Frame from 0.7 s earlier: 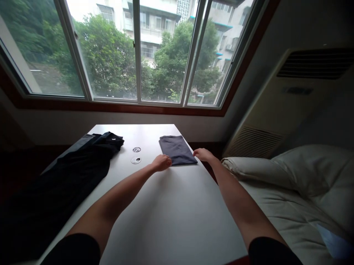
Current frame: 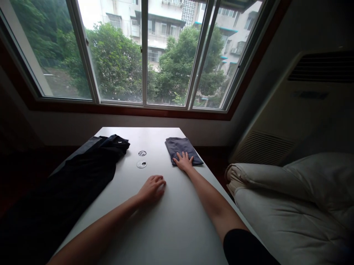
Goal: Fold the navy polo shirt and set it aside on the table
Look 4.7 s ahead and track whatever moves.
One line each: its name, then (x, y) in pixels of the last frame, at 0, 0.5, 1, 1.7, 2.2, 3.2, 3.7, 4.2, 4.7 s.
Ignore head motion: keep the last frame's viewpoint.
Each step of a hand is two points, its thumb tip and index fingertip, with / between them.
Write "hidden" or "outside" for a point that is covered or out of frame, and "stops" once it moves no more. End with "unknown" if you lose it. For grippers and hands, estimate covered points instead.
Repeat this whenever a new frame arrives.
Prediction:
black polo shirt: (72, 188) (72, 188) (72, 188) (72, 188) (72, 188) (36, 214) (129, 230) (139, 213) (137, 208)
left hand: (162, 191)/(166, 184) (160, 193)/(164, 185) (159, 193)/(163, 185) (158, 195)/(162, 188) (120, 167)/(121, 161) (88, 157)/(88, 157) (161, 213)/(166, 209) (138, 175)/(135, 169) (132, 166)/(132, 163)
right hand: (174, 158)/(178, 153) (177, 159)/(179, 154) (174, 167)/(173, 162) (173, 171)/(173, 164) (173, 170)/(172, 165) (173, 169)/(172, 167) (167, 167)/(166, 172) (164, 176)/(167, 174) (167, 163)/(170, 163)

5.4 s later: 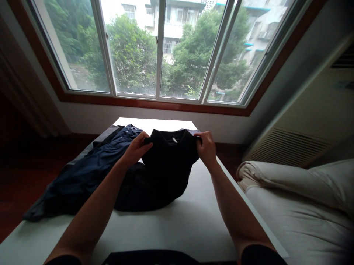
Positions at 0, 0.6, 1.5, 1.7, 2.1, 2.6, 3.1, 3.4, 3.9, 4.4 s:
black polo shirt: (162, 173) (162, 171) (154, 174) (154, 177) stops
left hand: (153, 145)/(149, 143) (149, 144)/(146, 147) (146, 143)/(142, 146) (147, 150)/(145, 151) (144, 155)/(143, 155) (144, 157)/(145, 156) (150, 157)/(152, 156) (148, 156)/(150, 156) (144, 155)/(146, 153) (145, 154)/(143, 146)
right hand: (199, 141)/(195, 137) (208, 134)/(204, 133) (189, 150)/(191, 149) (187, 154)/(188, 155) (185, 159)/(186, 157) (187, 155)/(188, 155) (186, 156)/(184, 154) (185, 156)/(184, 154) (183, 155)/(183, 155) (187, 155)/(186, 153)

